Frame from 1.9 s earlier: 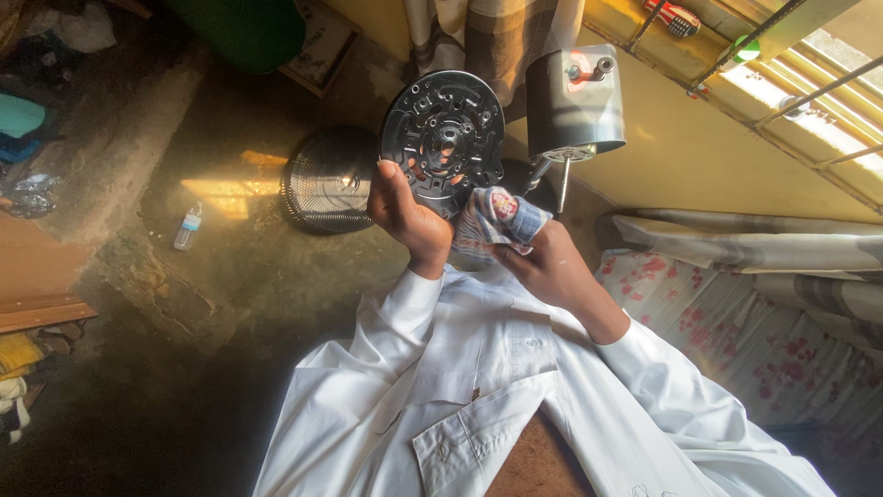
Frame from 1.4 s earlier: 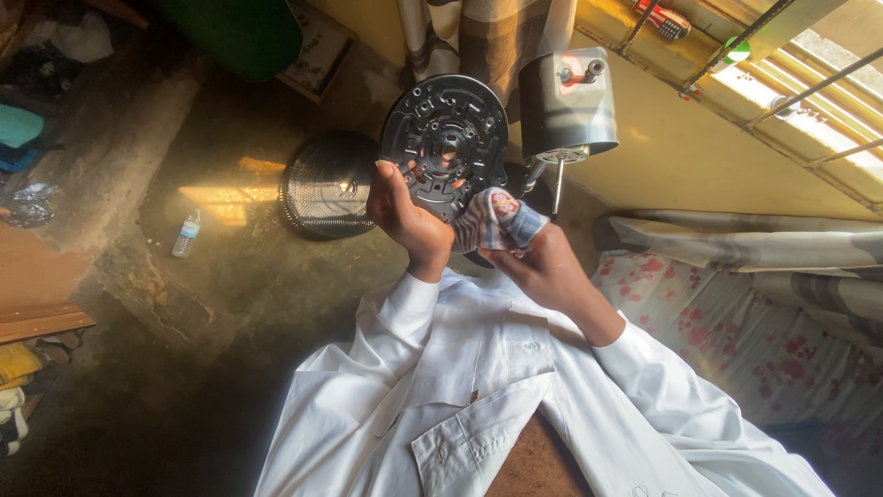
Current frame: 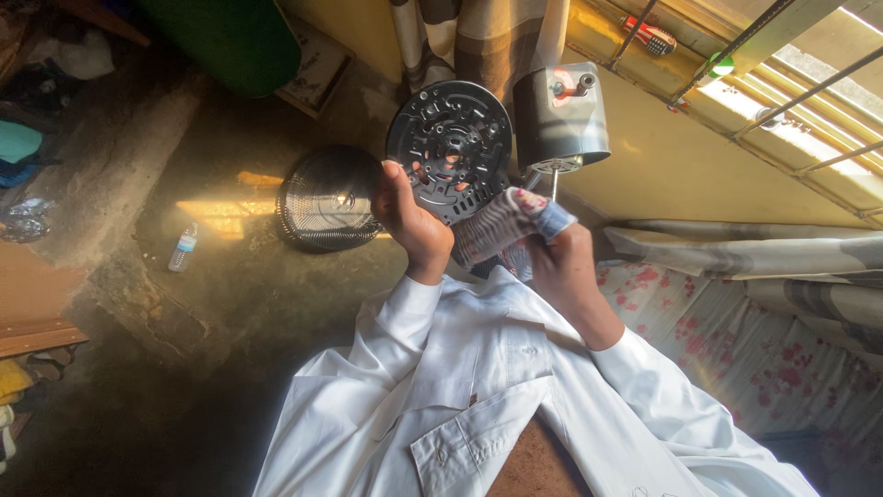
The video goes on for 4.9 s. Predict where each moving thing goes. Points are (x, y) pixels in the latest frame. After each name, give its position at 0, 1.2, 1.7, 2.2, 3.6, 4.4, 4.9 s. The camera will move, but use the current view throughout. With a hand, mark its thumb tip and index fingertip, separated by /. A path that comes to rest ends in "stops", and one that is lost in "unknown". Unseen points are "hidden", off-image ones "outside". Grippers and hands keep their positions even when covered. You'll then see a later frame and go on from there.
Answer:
round black perforated fan plate: (450, 150) (480, 169) (494, 173) (509, 205) (497, 242) (493, 221) (491, 246)
blue checked cloth with red pattern: (510, 225) (544, 193) (553, 189) (571, 171) (527, 184) (551, 189) (529, 203)
left hand: (388, 165)/(414, 166) (428, 181)/(449, 190) (452, 170)/(463, 174) (489, 198)/(489, 197) (498, 220)/(501, 207) (477, 226)/(478, 179) (483, 249)/(498, 206)
right hand: (525, 231)/(514, 202) (528, 198)/(532, 165) (538, 185)/(540, 168) (549, 169)/(553, 165) (513, 205)/(515, 189) (529, 207)/(531, 186) (515, 228)/(511, 211)

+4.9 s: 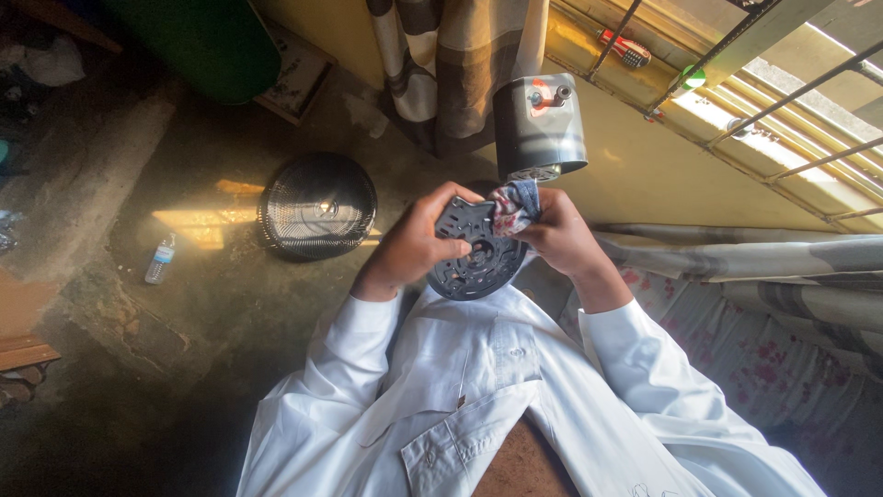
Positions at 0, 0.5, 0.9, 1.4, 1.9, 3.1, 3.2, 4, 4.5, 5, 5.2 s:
round black perforated fan plate: (477, 250) (481, 210) (484, 245) (472, 250) (413, 176) (451, 158) (454, 154) (454, 157) (438, 145) (446, 153) (441, 238)
blue checked cloth with red pattern: (515, 207) (539, 193) (516, 186) (484, 208) (464, 186) (505, 198) (506, 196) (486, 211) (498, 179) (452, 196) (464, 156)
left hand: (469, 253)/(485, 210) (458, 202)/(452, 179) (479, 227)/(484, 208) (478, 240)/(475, 216) (374, 170)/(425, 155) (420, 188)/(454, 151) (425, 189)/(458, 149) (406, 180)/(445, 155) (401, 178)/(438, 145) (368, 188)/(422, 152) (387, 174)/(453, 159)
right hand: (501, 232)/(497, 215) (521, 203)/(521, 186) (497, 202)/(500, 195) (479, 222)/(473, 210) (457, 227)/(444, 215) (483, 204)/(493, 183) (490, 191)/(494, 180) (479, 237)/(468, 212) (485, 220)/(471, 192) (439, 262)/(422, 214) (434, 230)/(438, 179)

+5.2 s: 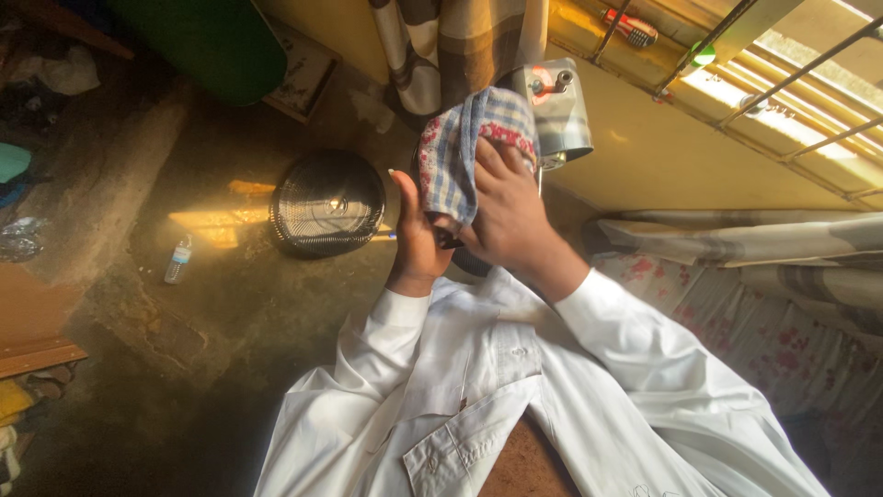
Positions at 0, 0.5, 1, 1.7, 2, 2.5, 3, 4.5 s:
round black perforated fan plate: (447, 235) (438, 230) (414, 155) (372, 203) (358, 220) (316, 191) (303, 237) (352, 207)
blue checked cloth with red pattern: (469, 149) (465, 149) (460, 177) (393, 184) (390, 189) (359, 250) (298, 213) (327, 213)
left hand: (391, 170)/(459, 152) (394, 169)/(425, 155) (369, 168)/(423, 161) (329, 222)/(367, 198) (336, 237)/(348, 228) (294, 220)/(304, 201) (274, 234)/(291, 227) (315, 204)/(318, 201)
right hand: (440, 226)/(443, 174) (452, 205)/(438, 166) (415, 264)/(420, 234) (395, 282)/(395, 245) (378, 240)/(399, 228) (337, 211)/(331, 214) (278, 223)/(303, 232) (336, 196)/(336, 196)

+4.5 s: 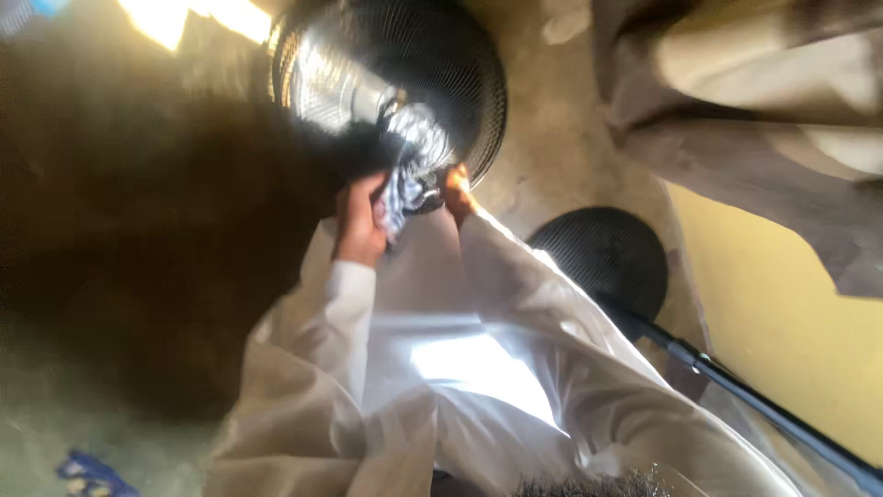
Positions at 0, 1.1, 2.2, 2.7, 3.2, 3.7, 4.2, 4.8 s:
round black perforated fan plate: (421, 145) (452, 200) stops
blue checked cloth with red pattern: (402, 179) outside outside outside hidden outside outside outside
left hand: (390, 143)/(397, 139) outside outside outside outside outside outside outside
right hand: (427, 133)/(420, 126) outside outside outside unknown

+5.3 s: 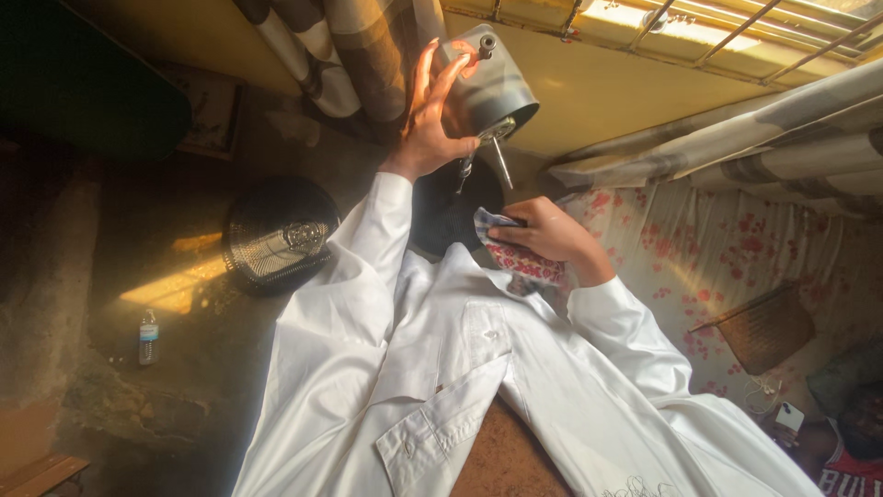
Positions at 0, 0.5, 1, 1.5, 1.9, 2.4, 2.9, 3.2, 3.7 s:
blue checked cloth with red pattern: (517, 254) (499, 162) (473, 158) (469, 161) (471, 172) (460, 175) (501, 157) (517, 134) (461, 181)
grey fan motor head on stand: (483, 86) (474, 80) (470, 80) (467, 82) (473, 81) (456, 81) (453, 73) (457, 69) (453, 78)
left hand: (481, 144)/(464, 54) (464, 140)/(458, 56) (455, 145)/(458, 69) (455, 144)/(457, 71) (460, 142)/(465, 66) (426, 138)/(401, 121) (421, 96)/(380, 63) (461, 97)/(407, 37) (429, 183)/(439, 159)
right hand: (496, 235)/(502, 232) (514, 148)/(508, 129) (490, 147)/(487, 125) (492, 133)/(492, 127) (499, 118)/(488, 116) (489, 130)/(472, 129) (516, 130)/(524, 113) (523, 83)/(536, 78) (467, 76)/(471, 72)

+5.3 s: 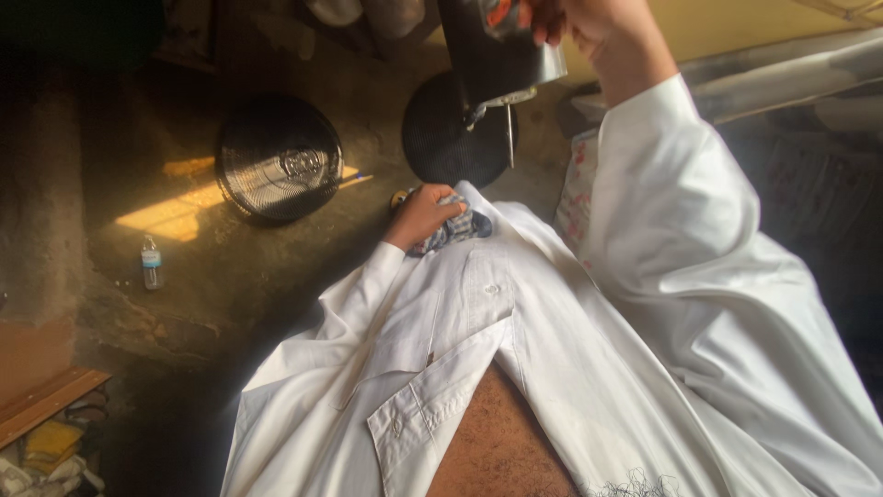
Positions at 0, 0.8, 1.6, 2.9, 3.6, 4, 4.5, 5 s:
blue checked cloth with red pattern: (453, 225) (510, 198) (471, 196) (518, 10) (510, 2) (500, 6) (505, 46) (462, 43)
grey fan motor head on stand: (501, 44) (522, 15) (462, 17) (469, 13) (468, 41) (471, 89) (455, 120) (447, 102)
left hand: (463, 207)/(458, 209) (522, 140)/(523, 160) (482, 140)/(487, 158) (475, 32)/outside (468, 56)/outside (461, 114)/outside (448, 144)/(396, 16) (443, 86)/(434, 37)
right hand: outside outside outside outside outside (518, 4)/(481, 5) (466, 48)/(440, 44) (459, 33)/(433, 11)

